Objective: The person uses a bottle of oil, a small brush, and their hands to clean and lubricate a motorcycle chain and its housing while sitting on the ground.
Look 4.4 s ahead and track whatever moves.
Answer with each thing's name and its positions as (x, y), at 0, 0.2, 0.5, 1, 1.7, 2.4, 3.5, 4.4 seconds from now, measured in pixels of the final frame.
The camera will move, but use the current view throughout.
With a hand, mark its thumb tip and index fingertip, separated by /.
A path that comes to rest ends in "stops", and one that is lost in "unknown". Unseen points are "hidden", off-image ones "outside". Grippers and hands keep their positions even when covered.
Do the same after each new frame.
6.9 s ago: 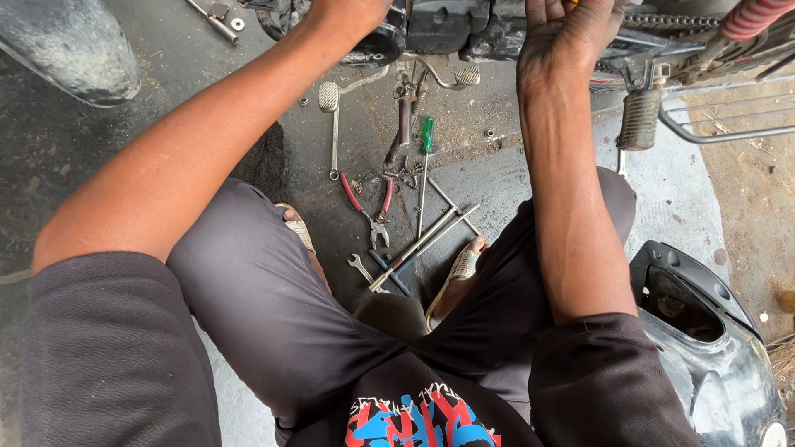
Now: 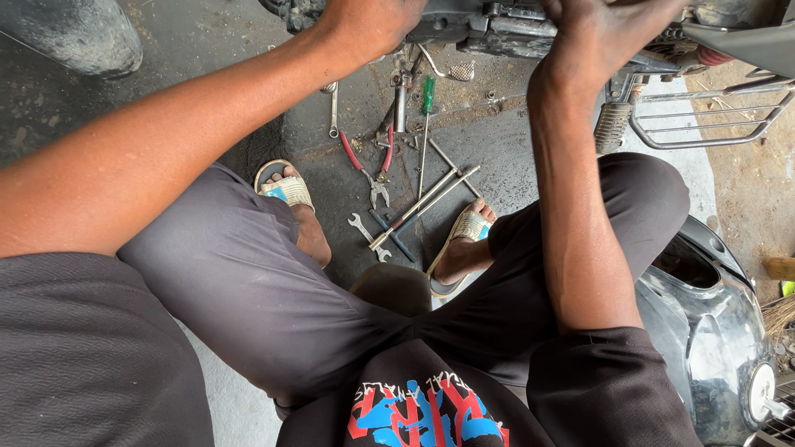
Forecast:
small bottle of amber oil: hidden (544, 8) (480, 20) (341, 114) (325, 176) (329, 166) (316, 125) (316, 125)
right hand: outside (547, 1)/outside (505, 9)/(498, 11) (355, 89)/(348, 93) (328, 155)/(320, 160) (343, 155)/(348, 163) outside outside

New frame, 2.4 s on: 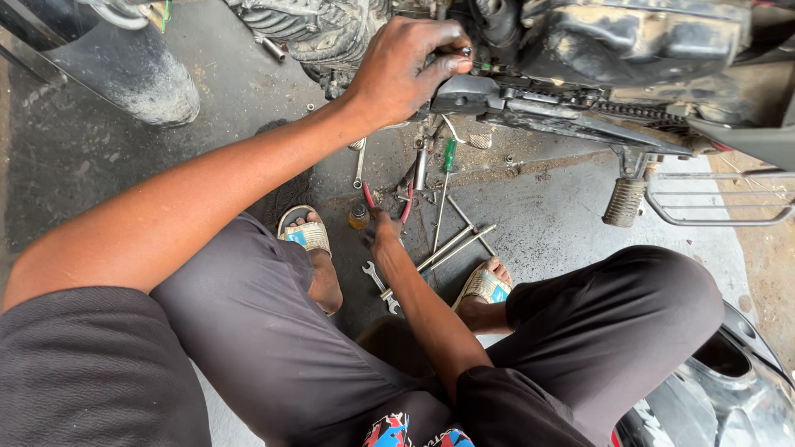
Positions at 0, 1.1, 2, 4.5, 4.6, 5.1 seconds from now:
thin black tube with metal end: (466, 52) (480, 60) (470, 88) (474, 62) (471, 60) (477, 52)
left hand: (470, 66)/(465, 51) (418, 29)/(417, 8) (395, 6)/(397, 17) unknown
right hand: (373, 208)/(377, 215) (449, 63)/(443, 49) (437, 90)/(430, 64) (438, 63)/(434, 46) (441, 62)/(435, 48) (444, 57)/(437, 44)

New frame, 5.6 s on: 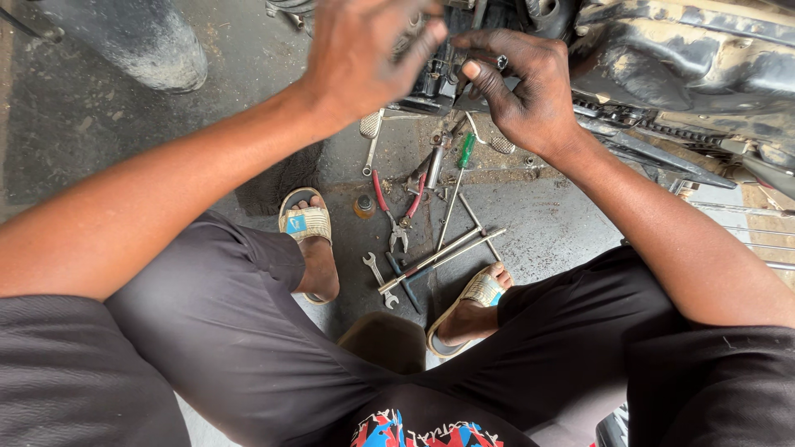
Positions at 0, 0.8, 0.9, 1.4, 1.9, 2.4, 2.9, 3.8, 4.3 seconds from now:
thin black tube with metal end: (502, 62) (494, 64) (493, 65) (491, 62) (484, 53) stops
left hand: (441, 47)/(442, 23) (461, 75)/(469, 54) (462, 75)/(467, 55) (468, 77)/(468, 57) (462, 61)/(465, 49) (463, 62)/(467, 48) (460, 60)/(458, 52) (466, 66)/(459, 56) (466, 64)/(461, 53)
right hand: (462, 64)/(460, 42) (463, 69)/(482, 48) (462, 71)/(482, 49) (462, 71)/(480, 57) (464, 68)/(480, 48) (462, 67)/(484, 57) (458, 86)/(468, 70) (455, 96)/(464, 81) (449, 125)/(453, 114)

